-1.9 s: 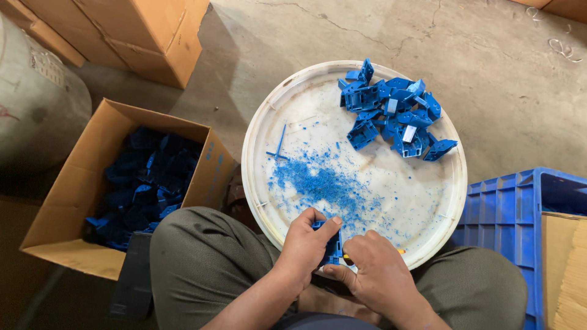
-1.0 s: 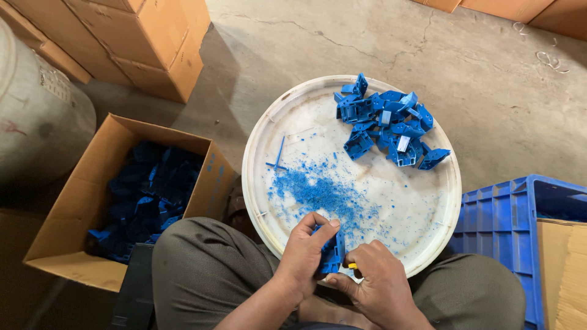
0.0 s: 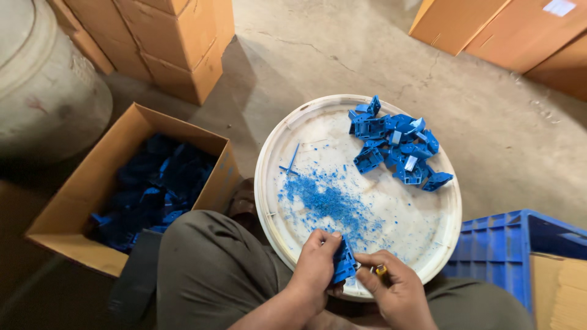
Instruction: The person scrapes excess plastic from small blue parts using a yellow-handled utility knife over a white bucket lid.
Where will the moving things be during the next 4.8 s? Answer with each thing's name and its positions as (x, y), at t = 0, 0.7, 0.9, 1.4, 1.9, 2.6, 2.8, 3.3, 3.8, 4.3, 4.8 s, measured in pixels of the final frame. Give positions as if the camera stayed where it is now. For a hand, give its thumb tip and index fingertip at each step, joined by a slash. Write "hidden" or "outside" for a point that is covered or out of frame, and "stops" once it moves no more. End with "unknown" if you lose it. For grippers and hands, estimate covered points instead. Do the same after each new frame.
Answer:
blue plastic part: (343, 261) (344, 259) (341, 229) (355, 220) (358, 215) (353, 210) (352, 210) (344, 207) (359, 213) (345, 217) (345, 221)
yellow-handled utility knife: (381, 271) (370, 262) (395, 266) (364, 253) (346, 250) (353, 236) (350, 238) (350, 243) (356, 237) (347, 245) (335, 252)
left hand: (336, 233)/(338, 244) (329, 235)/(345, 249) (330, 207)/(340, 218) (350, 200)/(348, 203) (352, 197)/(353, 199) (347, 194)/(346, 197) (346, 192)/(344, 196) (338, 191)/(338, 188) (354, 200)/(358, 189) (343, 204)/(342, 203) (343, 206)/(338, 205)
right hand: (357, 274)/(357, 259) (349, 261)/(350, 258) (383, 251)/(376, 236) (365, 253)/(352, 263) (348, 256)/(335, 258) (352, 246)/(348, 226) (351, 250)/(346, 228) (352, 253)/(346, 239) (353, 242)/(340, 241) (351, 255)/(343, 243) (338, 259)/(330, 254)

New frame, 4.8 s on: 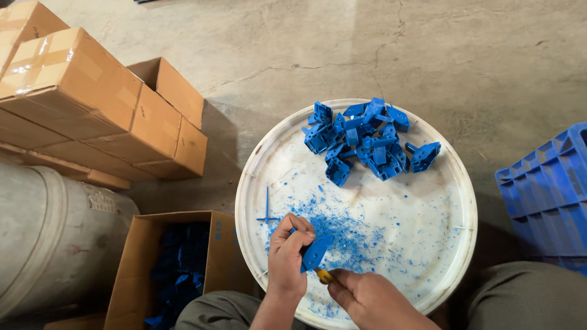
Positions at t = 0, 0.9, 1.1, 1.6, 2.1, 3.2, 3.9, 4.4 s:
blue plastic part: (316, 251) (316, 248) (315, 247) (312, 243) (331, 250) (305, 259) (308, 267) (309, 266)
yellow-handled utility knife: (330, 280) (330, 274) (335, 264) (349, 260) (366, 263) (335, 273) (333, 278) (335, 272)
left hand: (309, 236)/(301, 239) (307, 233)/(303, 233) (307, 233)/(303, 234) (299, 228)/(299, 231) (307, 250)/(320, 243) (323, 293)/(322, 249) (327, 301)/(326, 260) (336, 287)/(324, 257)
right hand: (332, 288)/(331, 281) (334, 285)/(326, 262) (338, 277)/(333, 257) (345, 270)/(345, 273) (353, 252)/(350, 261) (337, 281)/(332, 265) (336, 287)/(334, 270) (337, 281)/(336, 265)

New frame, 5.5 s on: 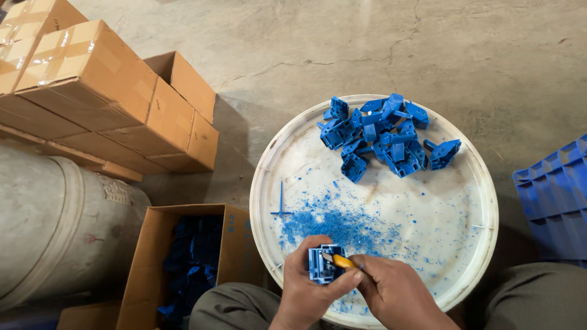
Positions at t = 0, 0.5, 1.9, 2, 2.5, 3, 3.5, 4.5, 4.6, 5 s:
left hand: (357, 276)/(336, 247) (345, 285)/(330, 248) (339, 275)/(330, 248) (337, 275)/(331, 248) (339, 277)/(334, 251) (352, 277)/(337, 253) (356, 277)/(332, 248) (355, 276)/(338, 254) (355, 271)/(338, 252) (352, 272)/(330, 245)
right hand: (351, 277)/(348, 263) (352, 278)/(351, 270) (356, 268)/(353, 272) (356, 268)/(355, 273) (352, 270)/(353, 273) (354, 278)/(347, 247) (357, 266)/(354, 267) (355, 274)/(357, 281) (352, 271)/(351, 279) (354, 271)/(355, 267)

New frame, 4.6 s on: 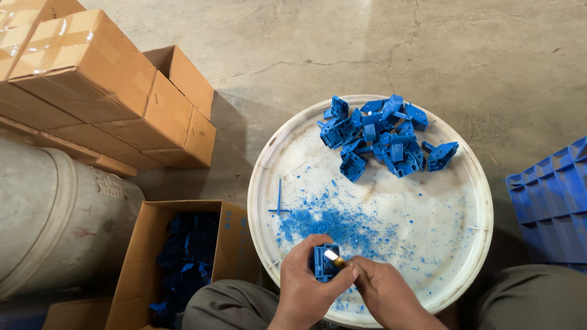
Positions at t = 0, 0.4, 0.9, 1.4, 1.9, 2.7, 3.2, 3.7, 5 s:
yellow-handled utility knife: (345, 266) (350, 262) (347, 265) (349, 268) (344, 278) (348, 275) (346, 277) (348, 272) (346, 280)
left hand: (353, 268)/(336, 250) (350, 269)/(328, 242) (350, 275)/(328, 246) (349, 276)/(327, 246) (344, 295)/(336, 258) (341, 296)/(335, 255) (343, 285)/(332, 252) (342, 286)/(331, 251) (344, 296)/(330, 255)
right hand: (349, 269)/(347, 277) (351, 269)/(352, 265) (349, 277)/(344, 251) (348, 277)/(344, 260) (347, 281)/(345, 287) (350, 287)/(343, 263) (349, 285)/(344, 263) (349, 278)/(341, 266) (350, 285)/(343, 275)

